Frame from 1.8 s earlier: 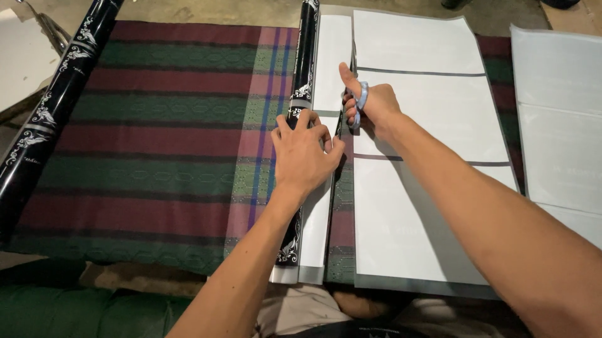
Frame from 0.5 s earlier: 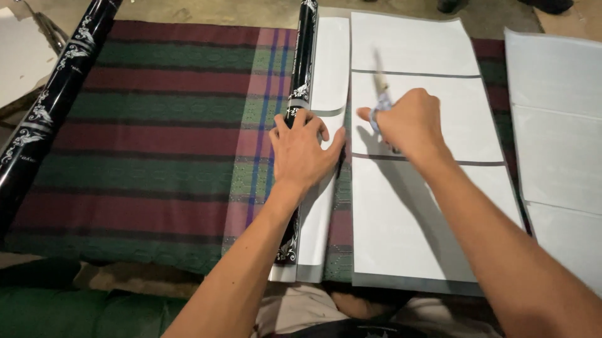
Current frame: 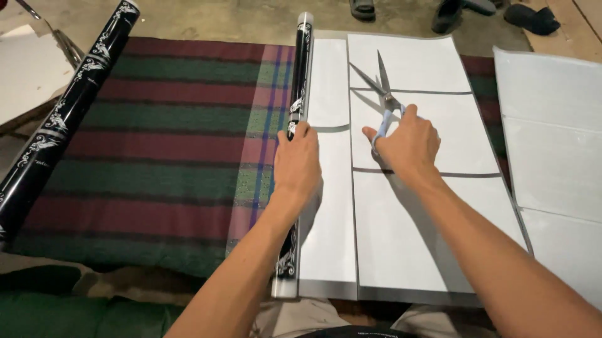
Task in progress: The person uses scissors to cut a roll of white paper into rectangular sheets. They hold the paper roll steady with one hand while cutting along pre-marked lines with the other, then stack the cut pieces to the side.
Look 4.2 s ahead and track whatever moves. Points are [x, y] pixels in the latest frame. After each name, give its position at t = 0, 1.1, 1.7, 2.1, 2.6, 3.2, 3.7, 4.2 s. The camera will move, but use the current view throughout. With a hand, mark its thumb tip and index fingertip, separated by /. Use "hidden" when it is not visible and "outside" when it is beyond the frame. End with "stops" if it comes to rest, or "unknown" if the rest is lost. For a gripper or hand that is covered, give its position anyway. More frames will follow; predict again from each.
blue-handled scissors: [389, 103] [368, 121] [356, 112] [351, 107] [349, 107] [350, 97] [349, 95] [350, 91]
black printed roll with white panels: [295, 146] [296, 162] stops
left hand: [304, 161]/[312, 149] [345, 133]/[325, 130] [335, 126]/[325, 140] stops
right hand: [364, 130]/[404, 123] [357, 94]/[355, 132] [344, 82]/[343, 122] [334, 82]/[340, 116] [327, 91]/[339, 120] [332, 73]/[339, 107] [334, 71]/[339, 105] [333, 69]/[339, 102]

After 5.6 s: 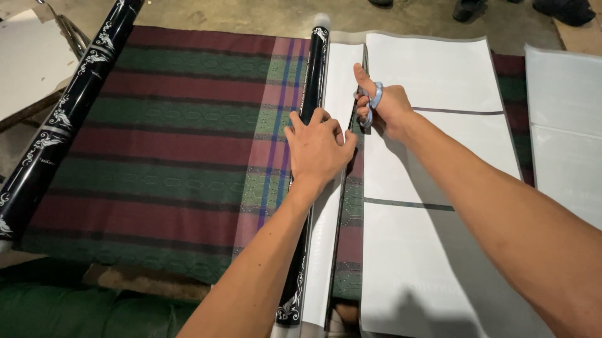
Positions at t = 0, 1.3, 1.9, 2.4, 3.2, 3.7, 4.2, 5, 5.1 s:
blue-handled scissors: [368, 86] [368, 71] [368, 64] [368, 60] [374, 69] [451, 110] [520, 145] [523, 134] [523, 136]
black printed roll with white panels: [306, 167] [303, 156] [306, 148] [307, 147] [310, 153] [323, 172] [305, 154] stops
left hand: [346, 136]/[338, 148] [347, 133]/[338, 147] [346, 132]/[338, 148] [346, 133]/[338, 148] [348, 135]/[339, 148] [357, 137]/[343, 133] [394, 160]/[375, 150] [396, 161]/[384, 143] [398, 158]/[385, 136]
right hand: [352, 63]/[357, 99] [351, 48]/[363, 78] [351, 44]/[355, 67] [352, 38]/[362, 68] [353, 57]/[365, 85] [447, 146]/[461, 137] [494, 185]/[538, 174] [512, 178]/[535, 163] [513, 179]/[535, 163]

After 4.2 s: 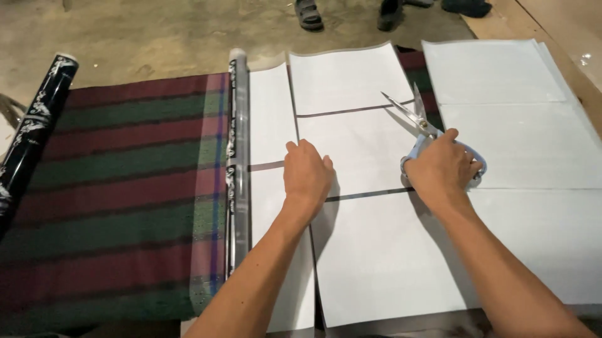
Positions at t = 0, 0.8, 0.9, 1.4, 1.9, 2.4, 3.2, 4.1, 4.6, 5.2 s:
blue-handled scissors: [423, 125] [423, 115] [423, 116] [430, 110] [550, 72] outside outside outside outside outside
white three-panel sheet: [369, 163] [366, 163] [366, 164] [376, 162] [468, 132] [522, 161] [529, 164] [528, 161] [537, 160] [516, 164]
left hand: [323, 161]/[306, 156] [327, 162]/[314, 148] [328, 159]/[312, 142] [320, 156]/[310, 124] [389, 108]/[391, 81] [468, 122]/[457, 109] [479, 124]/[467, 104] [482, 138]/[451, 113] [509, 167]/[468, 137] [461, 153]/[450, 134]
right hand: [413, 164]/[445, 146] [426, 154]/[440, 137] [427, 155]/[440, 138] [431, 150]/[444, 131] [520, 119]/[555, 99] [594, 153]/outside [601, 155]/outside [600, 158]/outside outside [586, 154]/outside

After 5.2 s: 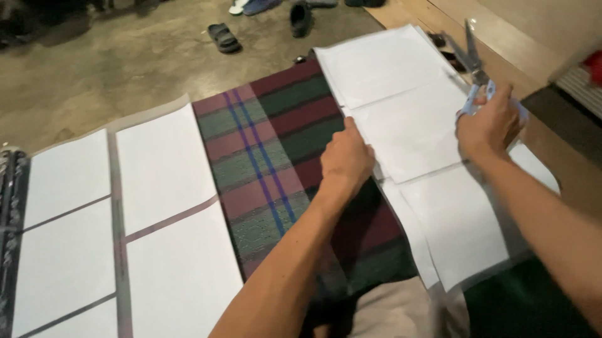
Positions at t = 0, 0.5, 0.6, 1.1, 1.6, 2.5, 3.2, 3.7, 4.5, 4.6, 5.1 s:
blue-handled scissors: [480, 77] [237, 158] [217, 165] [206, 168] [236, 150] [296, 145] [300, 135] [307, 130] [311, 121] stops
black printed roll with white panels: [9, 258] [9, 258] outside [12, 297] [101, 267] [138, 226] [142, 182] [148, 165] [147, 153] stops
white three-panel sheet: [416, 143] [424, 132] stops
left hand: [364, 147]/[352, 132] [74, 233]/[47, 225] [44, 266]/outside [70, 263]/outside [138, 253]/[105, 241] [200, 248]/[165, 209] [201, 226]/[165, 191] [206, 205]/[173, 174] [213, 209]/[178, 175] [212, 206]/[177, 169] [208, 202]/[207, 187]
right hand: [471, 118]/[488, 98] [249, 188]/[251, 171] [222, 205]/[233, 182] [212, 203]/[222, 186] [239, 184]/[250, 167] [296, 181]/[312, 160] [305, 173]/[312, 153] [313, 164]/[322, 146] [313, 153]/[321, 136] [313, 154]/[322, 137] [319, 154]/[324, 136]

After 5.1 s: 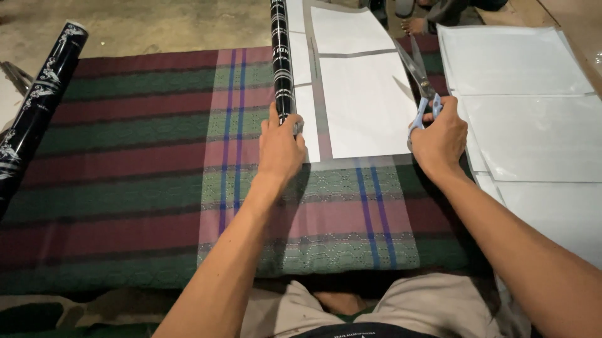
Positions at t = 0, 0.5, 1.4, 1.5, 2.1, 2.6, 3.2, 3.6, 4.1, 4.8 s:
blue-handled scissors: [426, 90] [414, 94] [350, 200] [350, 206] [357, 225] [339, 215] [337, 215] [336, 209] [335, 204] [333, 183]
black printed roll with white panels: [282, 62] [282, 64] [282, 80] [282, 82] stops
left hand: [297, 138]/[299, 124] [332, 164]/[309, 142] [330, 174]/[316, 150] [330, 174]/[316, 149] [330, 174]/[315, 150] [329, 171]/[314, 151] [327, 176]/[315, 151] [319, 170]/[311, 158] [320, 169]/[311, 160] [314, 168]/[309, 163]
right hand: [420, 127]/[434, 110] [395, 132]/[417, 115] [335, 208]/[347, 230] [338, 214]/[347, 239] [348, 227]/[356, 261] [318, 212]/[331, 244] [317, 214]/[333, 247] [318, 209]/[331, 240] [314, 204]/[327, 236] [315, 178]/[327, 208]

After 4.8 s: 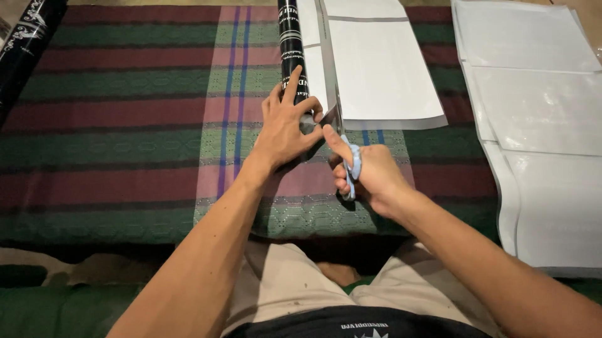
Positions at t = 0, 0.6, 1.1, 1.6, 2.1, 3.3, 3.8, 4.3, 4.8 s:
blue-handled scissors: [342, 136] [343, 127] [344, 126] [345, 125] [343, 120] [345, 92] [340, 103] [337, 98] [336, 91]
right hand: [323, 129]/[333, 164] [322, 119]/[333, 153] [324, 122]/[335, 154] [327, 118]/[339, 154] [325, 110]/[334, 142] [336, 59]/[343, 111] [322, 81]/[326, 121] [318, 78]/[326, 117] [317, 71]/[324, 108]

